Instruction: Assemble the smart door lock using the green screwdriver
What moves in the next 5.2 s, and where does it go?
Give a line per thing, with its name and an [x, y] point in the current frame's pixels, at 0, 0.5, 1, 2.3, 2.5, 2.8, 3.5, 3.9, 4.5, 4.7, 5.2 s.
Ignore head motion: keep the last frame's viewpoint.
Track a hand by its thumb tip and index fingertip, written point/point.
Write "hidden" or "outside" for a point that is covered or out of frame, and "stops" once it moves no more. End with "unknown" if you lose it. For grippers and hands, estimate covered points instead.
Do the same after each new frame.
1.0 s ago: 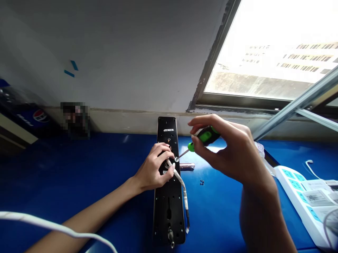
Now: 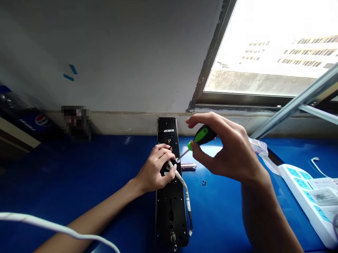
green and black screwdriver: [200, 138] [201, 138] [201, 137] [232, 151] [240, 154] [246, 159] [248, 158] [245, 159] [221, 151] [215, 147] [210, 131]
smart door lock body: [171, 188] [171, 188] [171, 188] [171, 188] [171, 188] [171, 188] [171, 188] [171, 188] [171, 188] [171, 189] [167, 196]
black lock back plate: [171, 183] [171, 183] [171, 183] [171, 183] [171, 183] [171, 183] [171, 183] [171, 183] [171, 183] [171, 187] [166, 194]
left hand: [174, 168]/[176, 162] [174, 168]/[176, 163] [173, 168]/[176, 163] [197, 170]/[195, 175] [194, 172]/[199, 177] [198, 175]/[201, 181] [200, 174]/[199, 180] [199, 175]/[200, 182] [188, 174]/[186, 166] [186, 177]/[186, 166] [185, 192]/[187, 175]
right hand: [192, 143]/[187, 125] [194, 141]/[188, 123] [191, 141]/[188, 122] [226, 152]/[214, 131] [234, 155]/[221, 136] [240, 158]/[225, 139] [244, 160]/[227, 141] [243, 160]/[224, 141] [214, 155]/[202, 135] [207, 152]/[198, 133] [202, 136]/[202, 112]

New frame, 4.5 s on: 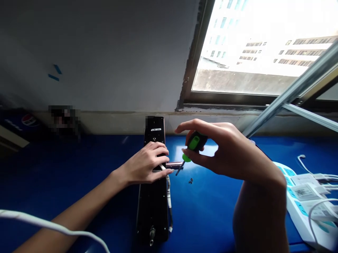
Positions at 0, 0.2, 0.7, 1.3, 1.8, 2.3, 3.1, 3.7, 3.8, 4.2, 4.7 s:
green and black screwdriver: [192, 148] [186, 144] [182, 129] [172, 124] [163, 121] [162, 125] [168, 124] stops
smart door lock body: [154, 186] [154, 186] [148, 193] [148, 187] stops
black lock back plate: [154, 184] [154, 185] [148, 192] [148, 186] stops
left hand: [171, 172]/[170, 164] [168, 175]/[170, 164] [164, 189]/[169, 173] [157, 154]/[159, 145] [159, 155]/[160, 147] [159, 156]/[161, 144] [159, 156]/[160, 142] stops
right hand: [187, 151]/[175, 133] [180, 149]/[171, 130] [176, 133]/[174, 110] [167, 128]/[164, 112] [159, 127]/[154, 106] [158, 131]/[152, 113] [162, 128]/[159, 105] [164, 128]/[157, 106] [162, 128]/[158, 109] [162, 129]/[158, 111] [165, 126]/[159, 106]

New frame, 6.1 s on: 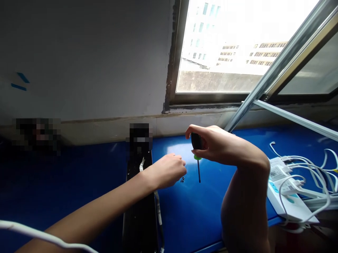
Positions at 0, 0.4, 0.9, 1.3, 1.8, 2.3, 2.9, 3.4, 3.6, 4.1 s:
green and black screwdriver: [197, 150] [209, 149] [206, 151] [205, 151] [200, 150] [205, 151] [192, 150] [169, 154] [168, 158] [164, 181]
smart door lock body: [140, 197] [140, 197] [140, 197] [140, 197] [140, 197] [140, 197] [140, 202] [141, 199] [140, 197] [142, 189]
black lock back plate: [140, 198] [140, 198] [140, 198] [140, 198] [140, 198] [140, 198] [141, 202] [139, 199] [138, 197] [141, 189]
left hand: [177, 172]/[175, 178] [180, 175]/[177, 179] [179, 176]/[176, 180] [179, 176]/[176, 180] [180, 180]/[178, 179] [181, 184]/[185, 182] [172, 179]/[174, 174] [158, 187]/[162, 178] [157, 184]/[160, 177] [157, 177]/[160, 169]
right hand: [195, 152]/[189, 142] [203, 151]/[200, 139] [202, 154]/[196, 142] [200, 154]/[195, 142] [197, 153]/[192, 142] [200, 154]/[197, 143] [188, 154]/[188, 144] [170, 154]/[168, 148] [170, 157]/[171, 154] [163, 175]/[160, 167]

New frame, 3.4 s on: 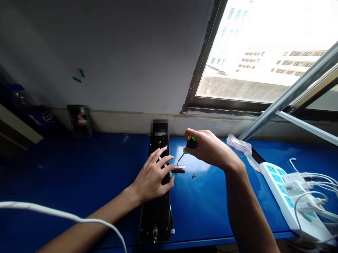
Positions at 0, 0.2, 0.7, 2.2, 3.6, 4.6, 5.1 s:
green and black screwdriver: [189, 147] [186, 152] [177, 173] hidden [178, 174] stops
smart door lock body: [156, 184] [156, 182] [157, 176] [157, 170] stops
black lock back plate: [156, 183] [156, 180] [158, 175] [169, 160] [218, 168] [208, 166] [204, 165]
white wrapped connector cable: [171, 197] [171, 197] [171, 197] [171, 197] [186, 146] [188, 165] [187, 168]
left hand: [173, 176]/[176, 169] [172, 173]/[175, 168] [172, 168]/[175, 161] [170, 141]/[173, 143] [191, 140]/[190, 143] [194, 152]/[190, 153] [191, 150]/[185, 153]
right hand: [187, 148]/[186, 143] [186, 152]/[187, 149] [176, 169]/[173, 161] [172, 125]/[173, 127] [208, 142]/[208, 144] unknown

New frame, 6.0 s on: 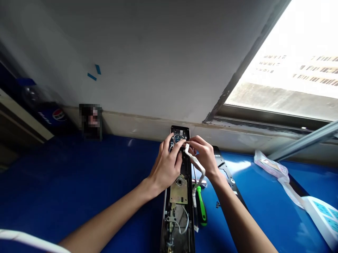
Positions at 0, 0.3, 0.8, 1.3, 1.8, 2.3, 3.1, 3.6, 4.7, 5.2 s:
white wrapped connector cable: [202, 172] [189, 167] [188, 176] [248, 167] [262, 177] [275, 193] [231, 189] [228, 185] [246, 214] [246, 214]
brass spindle mechanism plate: [179, 190] [179, 190] [179, 190] [179, 190] [179, 190] [179, 190] hidden hidden [180, 191] [211, 183]
left hand: [179, 153]/[185, 140] [178, 153]/[184, 138] [178, 152]/[183, 137] [197, 158]/[200, 153] [210, 164]/[209, 162] [213, 157]/[218, 146] [213, 181]/[210, 180] [215, 184]/[212, 183] [168, 172]/[180, 169] [193, 173]/[202, 173]
right hand: [188, 146]/[182, 147] [188, 145]/[182, 147] [188, 144]/[184, 145] [209, 153]/[211, 156] [226, 164]/[229, 169] [233, 171]/[226, 167] [226, 177]/[221, 169] [229, 189]/[223, 182] [178, 188]/[175, 179] [211, 178]/[206, 173]

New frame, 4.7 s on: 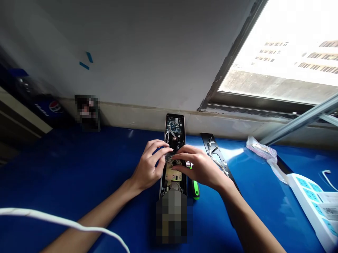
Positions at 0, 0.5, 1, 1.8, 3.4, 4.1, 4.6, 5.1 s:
brass spindle mechanism plate: [174, 171] [201, 162] [209, 167] [207, 169] [208, 168] [206, 169] hidden hidden
left hand: [163, 155]/[174, 151] [184, 153]/[193, 153] [199, 169]/[203, 170] [192, 163]/[198, 160] [198, 169]/[204, 168] stops
right hand: [172, 168]/[170, 162] [201, 158]/[197, 154] [207, 164]/[206, 164] [204, 162]/[199, 158] [208, 170]/[204, 168] [203, 164]/[202, 157] unknown

